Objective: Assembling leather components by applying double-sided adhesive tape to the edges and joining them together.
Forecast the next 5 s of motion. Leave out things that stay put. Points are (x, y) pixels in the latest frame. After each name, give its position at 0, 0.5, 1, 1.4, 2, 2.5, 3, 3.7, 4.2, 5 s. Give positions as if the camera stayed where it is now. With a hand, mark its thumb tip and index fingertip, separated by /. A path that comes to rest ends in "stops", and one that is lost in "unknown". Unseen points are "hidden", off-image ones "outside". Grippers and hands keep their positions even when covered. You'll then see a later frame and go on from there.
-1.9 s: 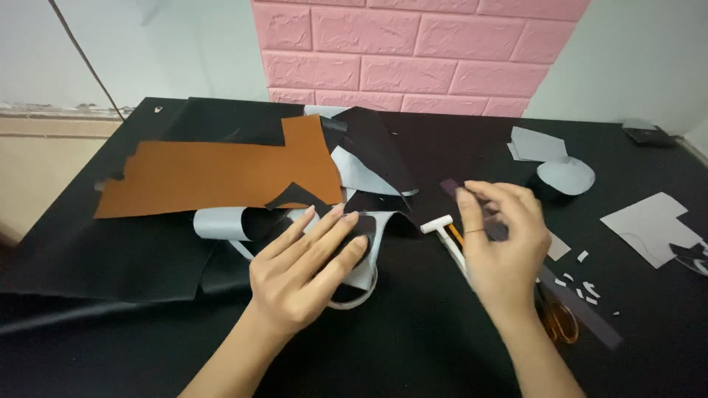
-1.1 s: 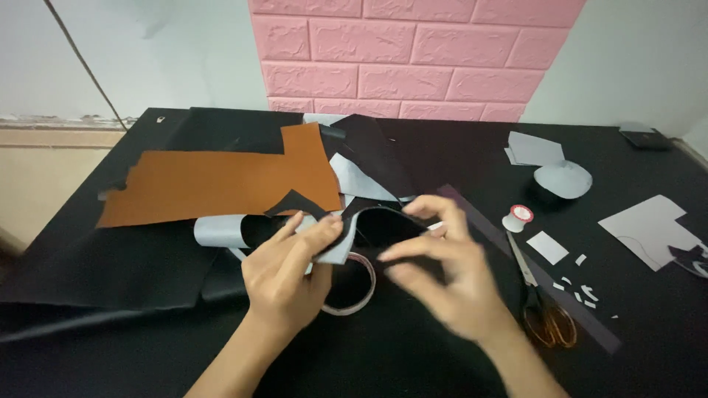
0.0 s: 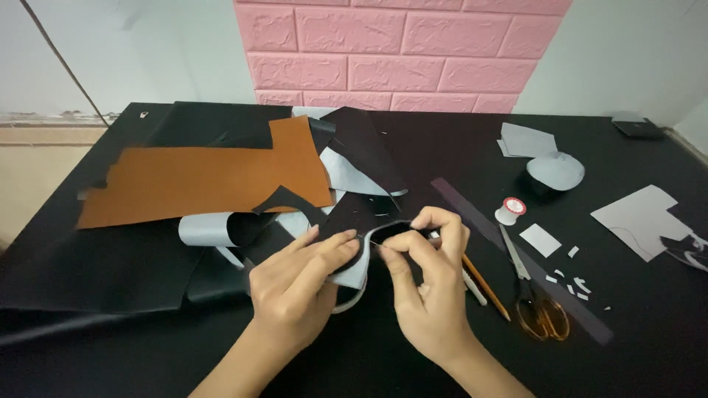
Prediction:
black and grey leather piece: (361, 250) (367, 262) (403, 293) (407, 279) (369, 278) (362, 270) (309, 214) (360, 260) (368, 287) (366, 286)
sewing needle with thread: (375, 245) hidden hidden hidden (362, 241) (437, 214) hidden hidden (375, 249) (375, 251)
left hand: (330, 252)/(352, 243) (341, 247)/(341, 195) (383, 287)/(381, 227) (361, 253)/(348, 265) (352, 244)/(355, 235) (338, 236)/(337, 228) (275, 193)/(272, 190) (332, 228)/(338, 230) (358, 252)/(357, 248) (359, 251)/(360, 250)
right hand: (385, 249)/(382, 255) (399, 241)/(387, 249) (394, 252)/(379, 246) (404, 231)/(380, 225) (370, 249)/(371, 224) (466, 204)/(455, 218) (462, 199)/(454, 204) (423, 228)/(411, 202) (385, 265)/(378, 255) (383, 265)/(380, 266)

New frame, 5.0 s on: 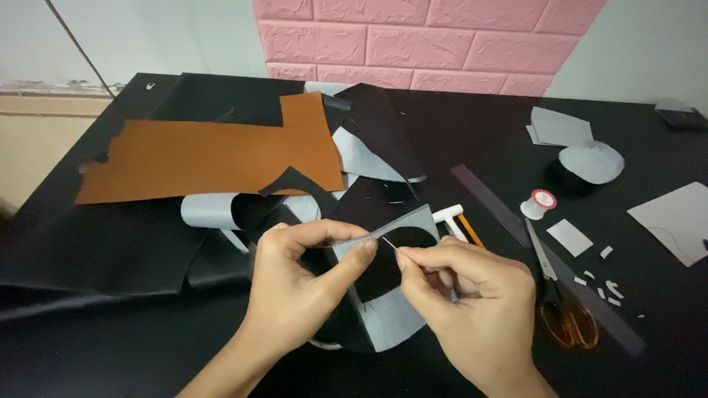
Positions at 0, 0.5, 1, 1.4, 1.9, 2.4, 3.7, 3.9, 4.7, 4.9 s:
black and grey leather piece: (378, 282) (380, 282) (379, 280) (379, 281) (379, 282) (380, 247) (367, 238) stops
left hand: (372, 243)/(373, 241) (374, 241)/(374, 239) (371, 242)/(375, 237) (372, 242)/(373, 238) (373, 243)/(374, 240) (364, 242)/(371, 252) (362, 291)/(368, 280) (362, 301)/(368, 277) (367, 277)/(371, 280) (364, 276)/(369, 280)
right hand: (399, 260)/(395, 261) (400, 261)/(396, 265) (400, 262)/(393, 261) (400, 261)/(395, 258) (401, 262)/(394, 256) (396, 263)/(387, 261) (394, 261)/(372, 256) (395, 264)/(372, 262) (394, 268)/(366, 260) (392, 268)/(366, 264)

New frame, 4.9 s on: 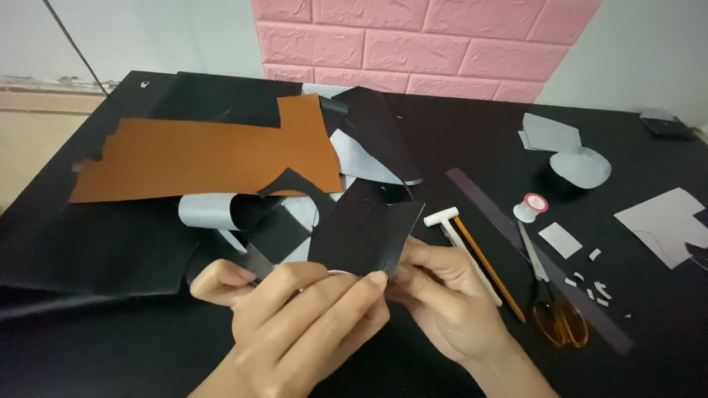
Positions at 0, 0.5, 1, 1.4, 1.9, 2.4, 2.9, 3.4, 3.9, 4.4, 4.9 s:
black and grey leather piece: (366, 239) (368, 237) (363, 228) (397, 250) (367, 287) (362, 296) (361, 293) (330, 320) (294, 324) (305, 331) (350, 270)
sewing needle with thread: hidden hidden hidden hidden hidden hidden hidden (333, 258) (320, 281) (342, 288) (420, 192)
left hand: (369, 275)/(375, 278) (374, 274)/(379, 276) (392, 268)/(385, 264) (331, 212)/(359, 201) (376, 255)/(361, 257) (370, 248)/(377, 238) (349, 244)/(346, 247) (328, 265)/(350, 244) (299, 274)/(317, 273) (331, 273)/(333, 281) (364, 228)/(352, 243)
right hand: (394, 267)/(368, 264) (395, 264)/(376, 265) (396, 252)/(383, 258) (427, 219)/(424, 226) (395, 246)/(375, 242) (380, 286)/(372, 284) (385, 248)/(377, 264) (405, 257)/(362, 253) (351, 298)/(339, 265) (367, 280)/(365, 290) (427, 212)/(423, 194)

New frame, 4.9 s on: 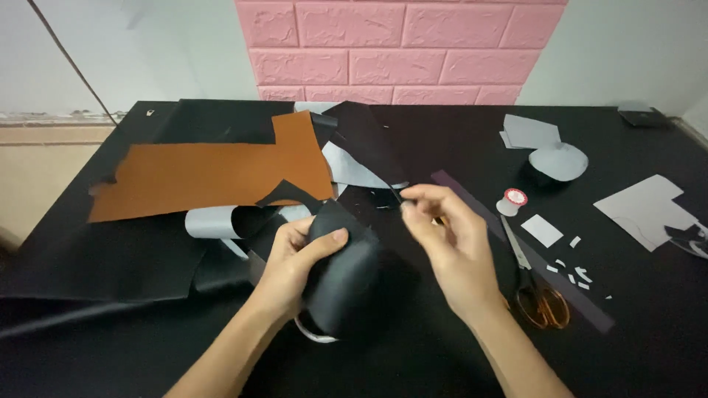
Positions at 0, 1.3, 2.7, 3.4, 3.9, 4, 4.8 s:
black and grey leather piece: (341, 271) (312, 226) (349, 294) (396, 244) (354, 244) (354, 245) (358, 268)
sewing needle with thread: (398, 196) hidden (375, 244) hidden hidden hidden (367, 222)
left hand: (352, 231)/(342, 246) (291, 178)/(289, 205) (367, 255)/(334, 281) (399, 272)/(391, 232) (332, 220)/(351, 216) (333, 215)/(326, 225) (344, 222)/(337, 232)
right hand: (405, 213)/(401, 197) (486, 183)/(482, 188) (387, 243)/(383, 252) (421, 211)/(417, 218) (422, 224)/(405, 214) (424, 220)/(409, 180) (378, 235)/(371, 230)

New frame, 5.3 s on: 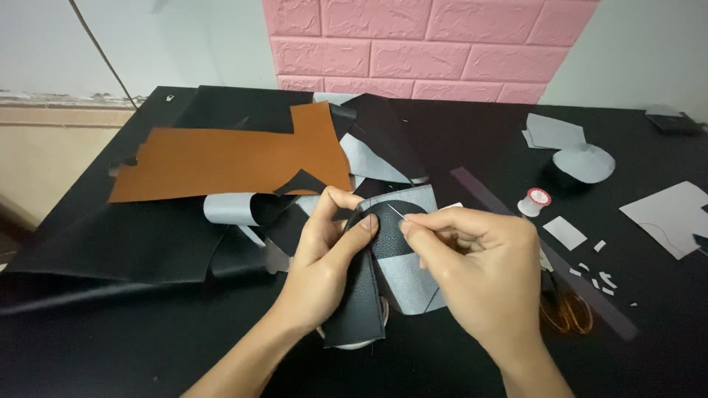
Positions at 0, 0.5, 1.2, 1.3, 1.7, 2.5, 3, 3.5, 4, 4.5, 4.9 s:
black and grey leather piece: (382, 263) (384, 262) (387, 259) (387, 251) (389, 240) (381, 257) (359, 237) (365, 240) stops
sewing needle with thread: (396, 212) (394, 212) (395, 214) (397, 216) (397, 215) (400, 228) (425, 187) (392, 212) stops
left hand: (370, 218)/(363, 218) (374, 221)/(365, 222) (377, 224)/(370, 227) (378, 232)/(375, 227) (381, 245)/(382, 236) (386, 227)/(350, 241) (362, 202)/(356, 205) (371, 212)/(362, 243) stops
right hand: (408, 223)/(400, 223) (407, 224)/(399, 226) (406, 225)/(398, 222) (408, 226)/(398, 232) (403, 225)/(396, 227) (412, 227)/(406, 234) (440, 201)/(435, 192) (399, 228)/(401, 225) (402, 228)/(404, 230) stops

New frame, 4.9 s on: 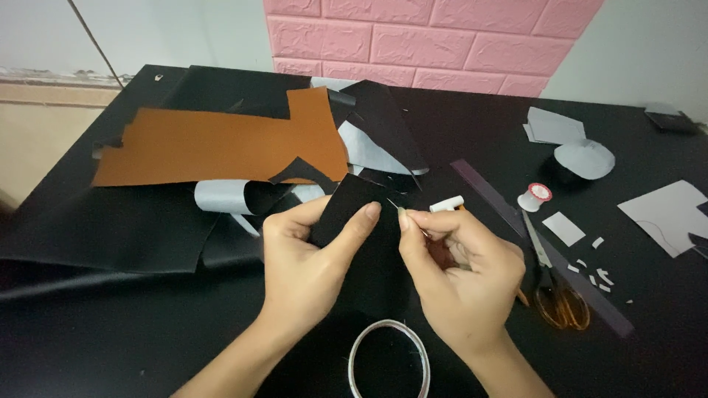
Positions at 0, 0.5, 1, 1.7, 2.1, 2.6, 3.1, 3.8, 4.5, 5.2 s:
black and grey leather piece: (365, 238) (374, 210) (375, 216) (385, 225) (387, 226) (364, 216) (402, 229) (378, 261) (366, 275) (370, 268)
left hand: (373, 207)/(365, 238) (352, 225)/(375, 208) (373, 256)/(385, 232) (376, 267)/(393, 242) (360, 273)/(389, 240) (356, 217)/(356, 208) (361, 210)/(368, 153) (357, 201)/(365, 206) (384, 225)/(379, 217) (370, 216)/(360, 213)
right hand: (406, 221)/(409, 225) (411, 215)/(402, 213) (402, 225)/(385, 208) (407, 230)/(387, 210) (405, 233)/(385, 219) (377, 225)/(363, 221) (420, 210)/(397, 204) (459, 181)/(451, 157) (419, 200)/(406, 210) (488, 178)/(474, 192)

